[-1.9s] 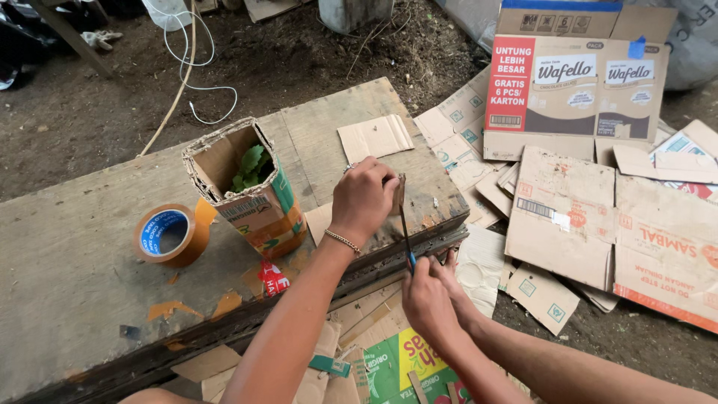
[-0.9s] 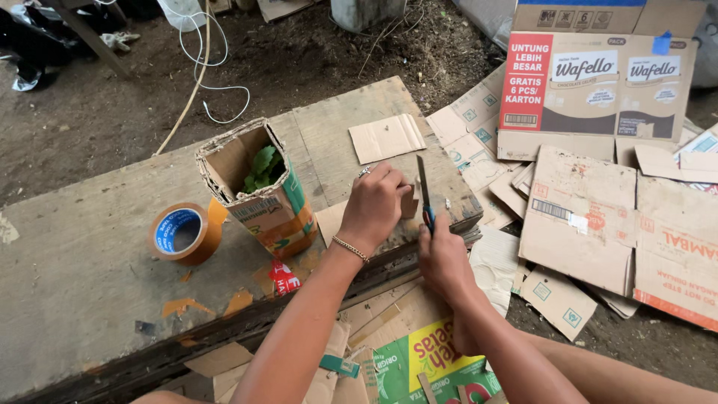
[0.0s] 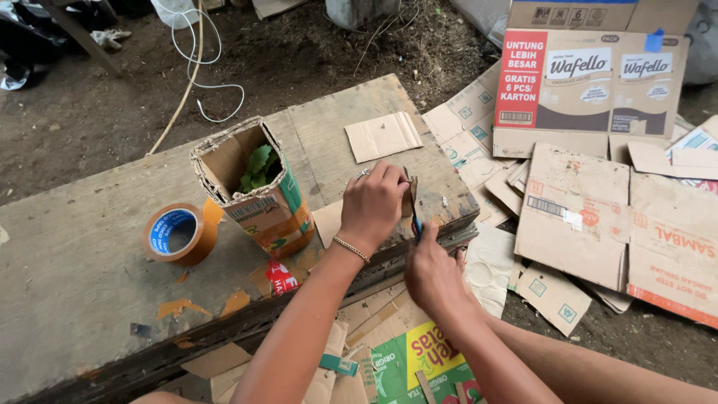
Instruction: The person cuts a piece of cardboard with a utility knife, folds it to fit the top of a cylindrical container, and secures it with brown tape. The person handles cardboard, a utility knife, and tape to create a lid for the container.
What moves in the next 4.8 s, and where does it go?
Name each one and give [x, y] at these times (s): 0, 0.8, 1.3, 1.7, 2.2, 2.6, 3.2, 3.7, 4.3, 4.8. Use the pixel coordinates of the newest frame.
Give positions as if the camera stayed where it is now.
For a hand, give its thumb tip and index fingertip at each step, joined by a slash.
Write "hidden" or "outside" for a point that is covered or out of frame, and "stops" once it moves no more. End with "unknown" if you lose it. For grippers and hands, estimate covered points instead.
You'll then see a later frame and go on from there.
blue utility knife: [418, 227] [414, 209] [419, 230] [423, 244] [428, 247] [419, 225] [417, 224] [432, 248] [521, 107] [352, 47]
small cardboard square with green printed symbols: [406, 196] [403, 192] [406, 191] [406, 188] [410, 186] [413, 191] [418, 195] [414, 189] [396, 205] [271, 63]
left hand: [406, 186]/[400, 182] [405, 198]/[396, 192] [407, 194]/[399, 188] [408, 191]/[398, 187] [412, 197]/[402, 191] [413, 199]/[410, 195] [416, 199]/[409, 196] [412, 195]/[406, 193] [389, 136]/[374, 103] [334, 57]/outside
right hand: [414, 248]/[429, 234] [424, 244]/[426, 206] [431, 272]/[431, 229] [440, 288]/[437, 243] [450, 298]/[440, 246] [439, 270]/[431, 221] [437, 272]/[431, 225] [458, 309]/[447, 245] [485, 141]/[474, 153] [343, 70]/[338, 82]

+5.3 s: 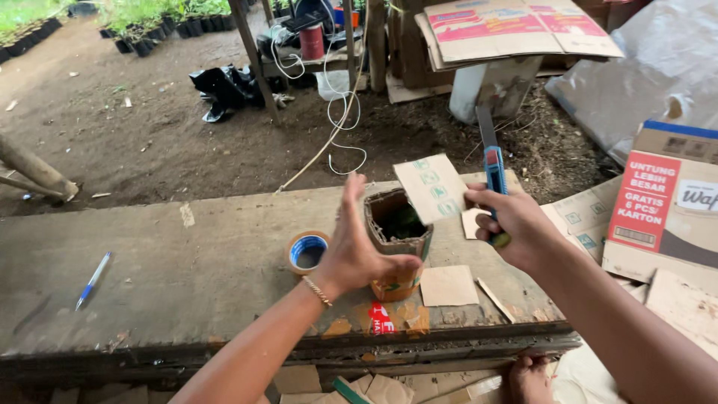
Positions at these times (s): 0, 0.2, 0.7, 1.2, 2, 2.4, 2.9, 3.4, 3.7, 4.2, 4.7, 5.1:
blue utility knife: [494, 171] [486, 181] [469, 210] [455, 205] [449, 187] [424, 211] [427, 207] [427, 203] [432, 208] [406, 230] [413, 219] [408, 221]
small cardboard square with green printed symbols: [433, 189] [424, 210] [423, 248] [409, 243] [404, 222] [397, 225] [404, 225] stops
tall cardboard container with a plant inside: [397, 247] [400, 254] [405, 273] [400, 268] [398, 258] stops
left hand: [418, 271]/[356, 171] [425, 268]/[362, 175] [426, 311]/[365, 207] [417, 298]/[378, 206] [402, 260]/[374, 196] [396, 269]/[369, 200] [404, 272]/[368, 192] [421, 272]/[357, 191] [421, 273]/[355, 192] [404, 268]/[368, 189] [411, 274]/[371, 189] [410, 276]/[365, 190]
right hand: [471, 196]/[468, 190] [465, 210]/[464, 205] [456, 263]/[454, 230] [442, 251]/[438, 224] [432, 224]/[433, 200] [420, 256]/[406, 212] [424, 257]/[413, 211] [422, 253]/[414, 214] [424, 256]/[418, 218] [420, 258]/[416, 215] [423, 265]/[408, 212] [420, 266]/[404, 215]

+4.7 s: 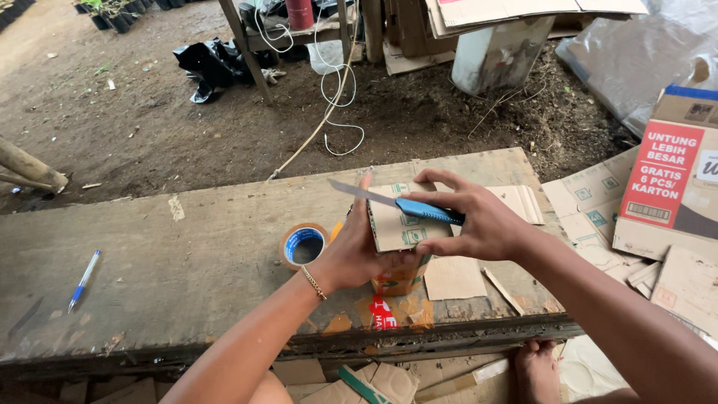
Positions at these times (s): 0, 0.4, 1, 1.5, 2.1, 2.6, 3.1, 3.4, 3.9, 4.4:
blue utility knife: [413, 206] [408, 209] [411, 216] [413, 211] [409, 226] [456, 287] [501, 372] [506, 361] [645, 251] [578, 293]
small cardboard square with green printed symbols: [408, 217] [406, 216] [405, 222] [406, 220] [407, 223] [447, 221] [480, 268] [488, 259] [511, 254] [527, 245]
tall cardboard container with a plant inside: [401, 252] [398, 252] [397, 254] [397, 252] [397, 252] [393, 236] stops
left hand: [412, 265]/[366, 175] [411, 267]/[360, 176] [409, 266]/[377, 185] [408, 264]/[381, 188] [407, 265]/[383, 189] [396, 260]/[355, 175] [420, 259]/[412, 232] [466, 253]/[465, 240] [511, 244]/[518, 240] [525, 233]/[534, 230]
right hand: [424, 256]/[406, 199] [421, 258]/[403, 202] [435, 271]/[399, 194] [436, 256]/[396, 194] [436, 263]/[400, 204] [480, 252]/[471, 241] [509, 311]/[515, 311] [526, 315]/[530, 310] [649, 262]/[634, 269] [565, 303]/[571, 300]

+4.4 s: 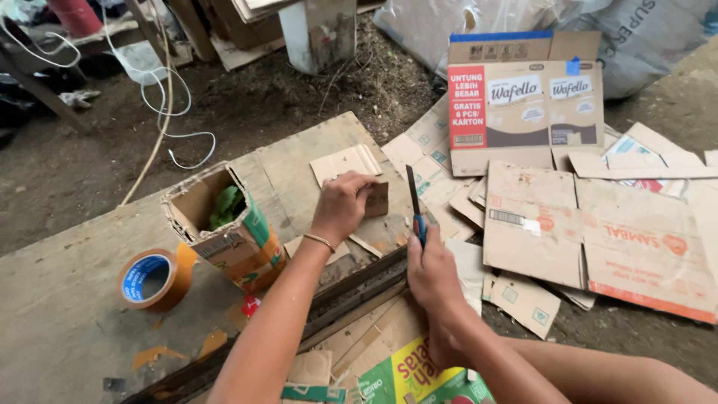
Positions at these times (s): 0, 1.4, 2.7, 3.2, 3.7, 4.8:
blue utility knife: [420, 224] [393, 213] [393, 199] [395, 219] [397, 214] [398, 237]
right hand: [412, 237]/[418, 232] [393, 226]/[399, 219] [391, 217]/[399, 214] [396, 233]/[405, 213] [395, 224]/[404, 228] [399, 253]/[408, 252]

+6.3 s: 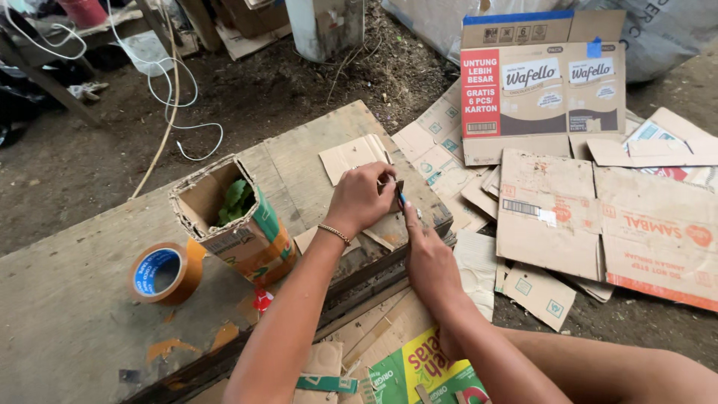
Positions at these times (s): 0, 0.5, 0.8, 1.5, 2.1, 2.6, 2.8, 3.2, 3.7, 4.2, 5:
blue utility knife: [402, 201] [404, 203] [405, 216] [409, 233] [406, 213] [403, 209] [402, 210] [404, 222] [411, 237] [403, 208] [411, 240]
right hand: [420, 246]/[413, 202] [419, 252]/[415, 207] [421, 267]/[417, 219] [424, 274]/[422, 233] [421, 261]/[417, 215] [411, 251]/[416, 211] [406, 251]/[413, 213] [420, 268]/[416, 225] [421, 268]/[424, 234] [413, 247]/[413, 208] [422, 282]/[422, 240]

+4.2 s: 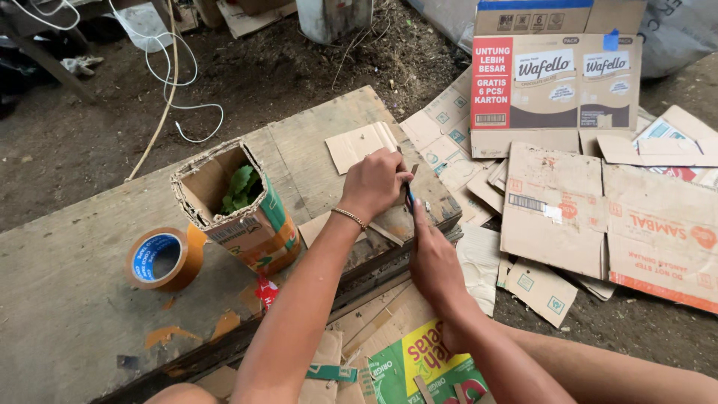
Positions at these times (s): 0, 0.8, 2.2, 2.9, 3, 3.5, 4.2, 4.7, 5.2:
blue utility knife: [409, 199] [417, 232] [416, 231] [437, 247] [456, 240] [430, 239] [351, 236] stops
small cardboard square with green printed symbols: [401, 190] [400, 194] [399, 202] [384, 208] [382, 206] [385, 216] [263, 132] [297, 174] [289, 229]
tall cardboard container with a plant inside: [237, 211] [237, 211] [237, 211] [237, 211] [237, 211] [237, 211] [237, 211] [247, 238] [251, 253]
left hand: [411, 176]/[399, 174] [412, 173]/[399, 172] [411, 177]/[401, 175] [396, 165]/[386, 173] [389, 158]/[380, 173] [389, 148]/[391, 138] [259, 184]/[123, 85] [284, 270]/[161, 185] [302, 286]/[188, 202]
right hand: [419, 239]/[421, 199] [427, 275]/[428, 232] [433, 277]/[427, 228] [445, 270]/[444, 245] [455, 259]/[457, 237] [400, 193]/[397, 170] [286, 103]/[285, 109] [322, 159]/[320, 171] [311, 204]/[320, 213]

